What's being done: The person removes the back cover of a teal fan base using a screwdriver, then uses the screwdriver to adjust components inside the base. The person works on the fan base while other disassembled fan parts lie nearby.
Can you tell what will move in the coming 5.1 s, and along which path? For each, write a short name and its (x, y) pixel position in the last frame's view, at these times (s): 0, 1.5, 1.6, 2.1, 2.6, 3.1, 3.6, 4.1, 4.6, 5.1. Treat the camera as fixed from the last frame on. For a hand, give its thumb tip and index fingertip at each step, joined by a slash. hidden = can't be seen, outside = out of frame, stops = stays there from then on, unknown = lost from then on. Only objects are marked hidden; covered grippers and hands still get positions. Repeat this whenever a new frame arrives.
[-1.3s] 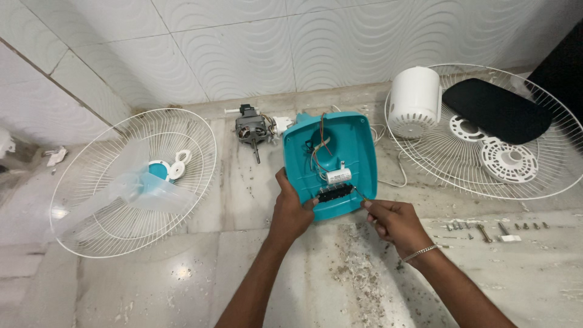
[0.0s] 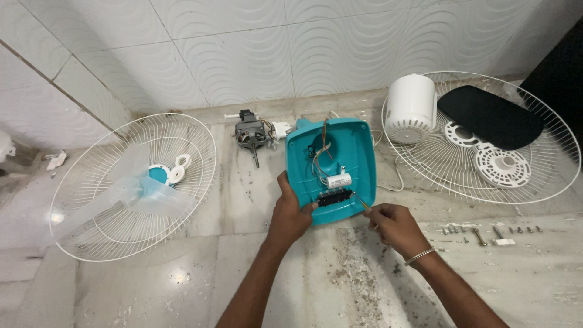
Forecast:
left hand: (314, 204)/(288, 170) (315, 206)/(291, 172) (316, 204)/(291, 172) (318, 206)/(294, 171) (318, 203)/(293, 171) (318, 201)/(282, 158) (319, 204)/(306, 164) (319, 204)/(300, 164) stops
right hand: (369, 211)/(366, 217) (368, 217)/(369, 213) (374, 219)/(373, 208) (373, 215)/(367, 218) (369, 210)/(363, 214) (368, 212)/(370, 203) (370, 206)/(372, 203) (373, 209)/(374, 197) (375, 209)/(363, 210) (369, 206)/(365, 213)

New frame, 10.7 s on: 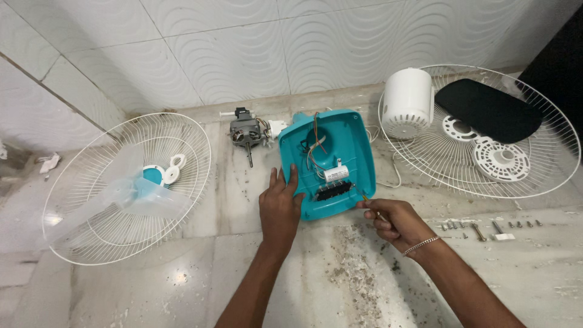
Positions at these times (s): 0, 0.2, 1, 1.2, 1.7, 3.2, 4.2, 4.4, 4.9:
right hand: (371, 204)/(361, 207) (372, 205)/(362, 207) (371, 208)/(372, 200) (366, 205)/(370, 204) (368, 204)/(360, 207) stops

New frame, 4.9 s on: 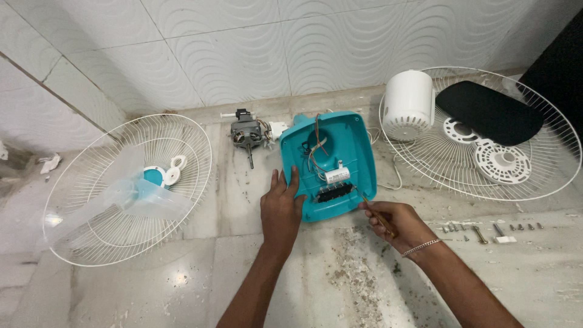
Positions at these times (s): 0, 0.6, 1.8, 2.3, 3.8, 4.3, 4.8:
yellow-handled screwdriver: (372, 209) (369, 203) (370, 202) (369, 201) (389, 233) hidden hidden
right hand: (373, 204)/(361, 208) (366, 207)/(368, 204) (370, 208)/(365, 209) (371, 207)/(370, 200) (374, 203)/(375, 197) (359, 201)/(364, 192) (361, 199)/(365, 197)

